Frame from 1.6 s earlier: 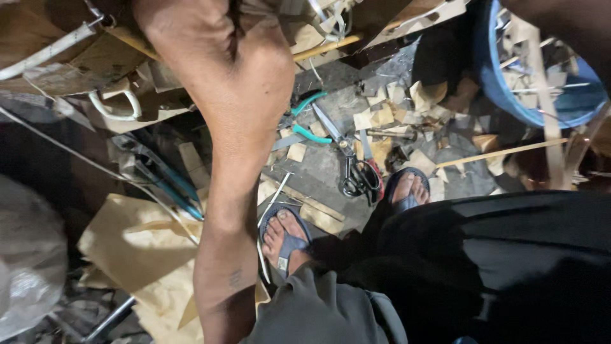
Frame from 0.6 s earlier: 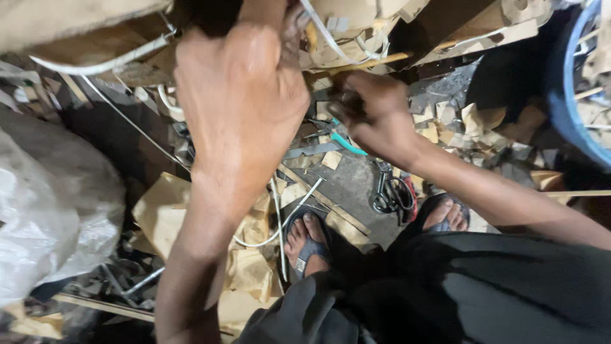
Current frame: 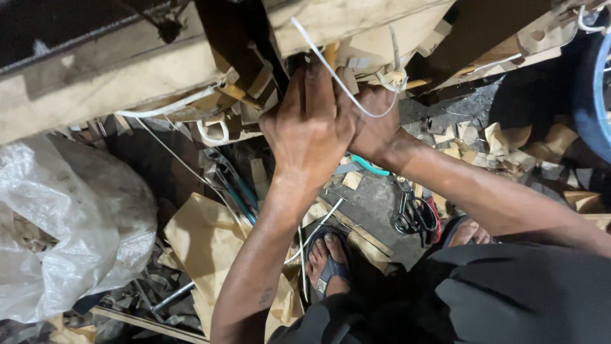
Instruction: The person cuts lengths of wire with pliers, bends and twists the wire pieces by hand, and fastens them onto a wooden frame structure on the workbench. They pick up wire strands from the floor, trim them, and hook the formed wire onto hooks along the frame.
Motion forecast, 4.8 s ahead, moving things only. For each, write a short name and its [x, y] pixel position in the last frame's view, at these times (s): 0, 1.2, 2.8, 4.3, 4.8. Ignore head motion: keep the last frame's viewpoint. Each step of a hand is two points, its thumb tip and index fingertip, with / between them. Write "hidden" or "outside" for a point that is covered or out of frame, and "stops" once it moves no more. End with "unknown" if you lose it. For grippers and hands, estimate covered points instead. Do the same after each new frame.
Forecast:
red-handled knife: [431, 208] [431, 208] [418, 183] [465, 182] [471, 110]
left hand: [345, 85]/[327, 62] [320, 57]/[310, 65] [285, 106]/[280, 101] [277, 138]/[269, 125] [324, 127]/[309, 98]
right hand: [328, 111]/[332, 74] [331, 118]/[333, 99] [412, 227]/[410, 191] [460, 180]/[472, 171] [466, 156]/[468, 104]

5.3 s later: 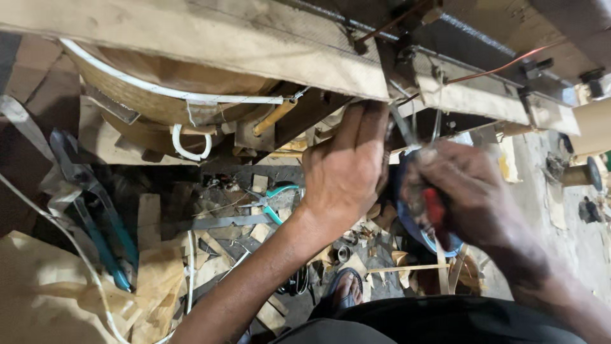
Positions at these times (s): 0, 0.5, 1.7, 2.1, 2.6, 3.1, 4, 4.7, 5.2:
red-handled knife: [427, 186] [441, 175] [451, 196] [414, 181] [426, 192] [452, 197] [410, 216] [443, 235] [467, 239]
left hand: [379, 143]/[380, 100] [379, 139]/[384, 104] [371, 137]/[379, 107] [370, 135]/[376, 110] [372, 142]/[378, 114] [368, 140]/[377, 113] [361, 139]/[370, 116] [363, 144]/[371, 118] [366, 151]/[369, 125]
right hand: [432, 154]/[418, 184] [446, 136]/[437, 169] [451, 171]/[435, 185] [423, 160]/[406, 189] [414, 149]/[403, 192] [449, 140]/[422, 188] [413, 180]/[392, 208] [425, 160]/[411, 149] [428, 163]/[415, 148]

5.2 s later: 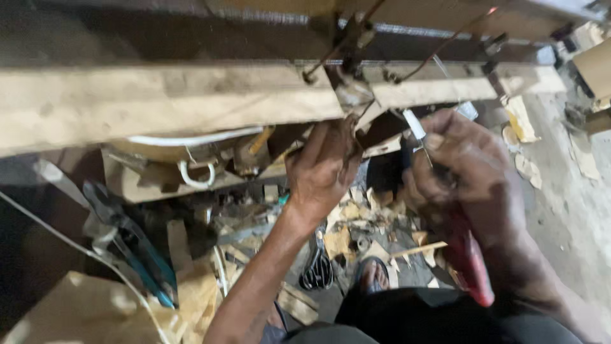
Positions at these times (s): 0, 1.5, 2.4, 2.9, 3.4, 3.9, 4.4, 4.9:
red-handled knife: [451, 210] [379, 202] [350, 222] [314, 210] [307, 225] [380, 128] [342, 134] [342, 142]
left hand: [352, 146]/[349, 122] [332, 142]/[332, 121] [333, 151]/[335, 130] [331, 147]/[329, 122] [341, 169]/[341, 146] [330, 140]/[333, 122] [320, 137]/[324, 118] [313, 141]/[313, 125]
right hand: [404, 148]/[391, 137] [369, 162]/[352, 176] [350, 161]/[346, 175] [341, 142]/[326, 147] [302, 149]/[298, 165] [386, 143]/[387, 143] [361, 137]/[362, 121] [363, 144]/[356, 118]

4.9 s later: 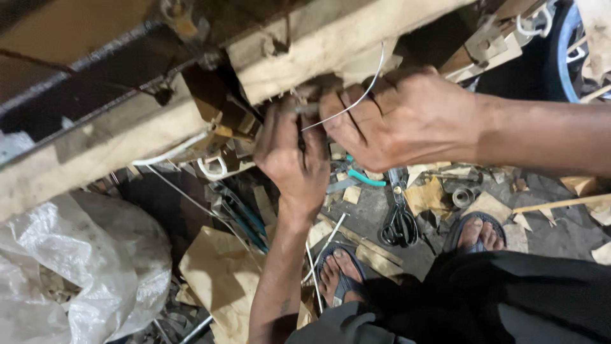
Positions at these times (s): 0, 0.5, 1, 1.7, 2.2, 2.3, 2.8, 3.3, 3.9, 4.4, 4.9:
red-handled knife: [320, 108] [364, 91] [392, 74] [377, 77] [415, 159] [409, 154] [363, 200] [409, 228] [489, 186] [472, 189] [487, 200]
left hand: [306, 107]/[300, 89] [320, 107]/[314, 87] [343, 101]/[327, 69] [353, 95]/[333, 63] [371, 103]/[350, 62] [364, 96]/[348, 58] [388, 90]/[360, 60] [409, 73]/[390, 41] [354, 72]/[341, 51] [279, 133]/[266, 115] [239, 182]/[221, 169]
right hand: [351, 101]/[333, 69] [391, 99]/[380, 87] [413, 78]/[403, 83] [393, 105]/[405, 96] [389, 105]/[368, 119] [382, 91]/[378, 127] [339, 95]/[342, 121] [371, 58]/[361, 92] [457, 111]/[457, 150] [473, 198]/[486, 198] [485, 211]/[496, 213]

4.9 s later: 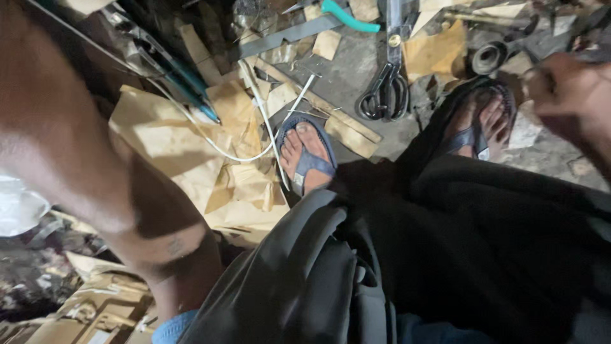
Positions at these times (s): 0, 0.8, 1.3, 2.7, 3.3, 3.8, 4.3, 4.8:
red-handled knife: [528, 50] [547, 73] stops
black-handled scissors: [393, 50] [394, 46] [395, 40] [369, 122] [373, 126] [380, 135] [388, 141] [383, 144]
long white wire sleeve: [177, 105] [176, 104] [171, 99] [195, 102] [197, 101] [198, 101] [192, 95] [191, 95]
left hand: [46, 3]/outside [302, 90]/[292, 84] [290, 63]/[290, 48] [331, 86]/[304, 81] [334, 95]/[313, 91] [335, 102]/[316, 100] [335, 109]/[315, 106] [333, 108]/[310, 105]
right hand: [515, 70]/[529, 74] [365, 116]/[364, 92] [409, 109]/[421, 78] [413, 173]/[397, 147] [409, 183]/[393, 152] [414, 191]/[401, 160] [402, 190]/[396, 163] [411, 185]/[389, 145]

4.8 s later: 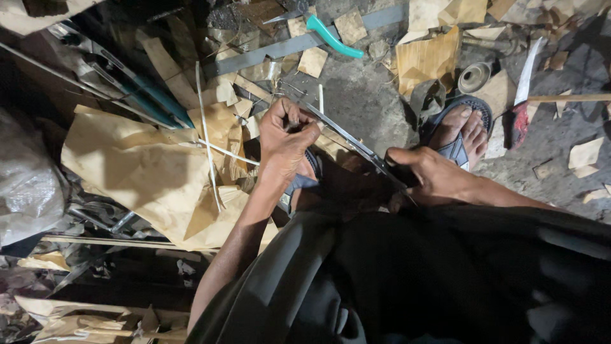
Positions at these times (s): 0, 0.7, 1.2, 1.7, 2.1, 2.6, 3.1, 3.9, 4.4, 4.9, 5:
black-handled scissors: [368, 155] [355, 149] [366, 146] [371, 153] [367, 150] [445, 45] [425, 26] outside stops
long white wire sleeve: [172, 128] [171, 123] [175, 122] [173, 127] [164, 128] [141, 115] outside stops
short white sleeve piece: hidden hidden hidden hidden hidden [309, 99] [337, 96] [396, 113] [374, 84] [362, 81] [360, 82]
thin white lead wire: hidden hidden hidden hidden hidden hidden hidden hidden [260, 20] outside outside
left hand: [319, 124]/[296, 122] [318, 124]/[327, 109] [343, 126]/[350, 135] [318, 136]/[332, 141] [322, 130]/[321, 132] [321, 126]/[324, 106] [343, 94]/[335, 85] unknown
right hand: [396, 195]/[373, 156] [396, 205]/[376, 174] [402, 203]/[385, 172] [399, 197]/[387, 173] [397, 191]/[390, 174] [451, 96]/[476, 83] [402, 93]/[387, 68] [400, 90]/[397, 80] [375, 100]/[376, 88] [361, 98]/[366, 90] [360, 99]/[366, 92]

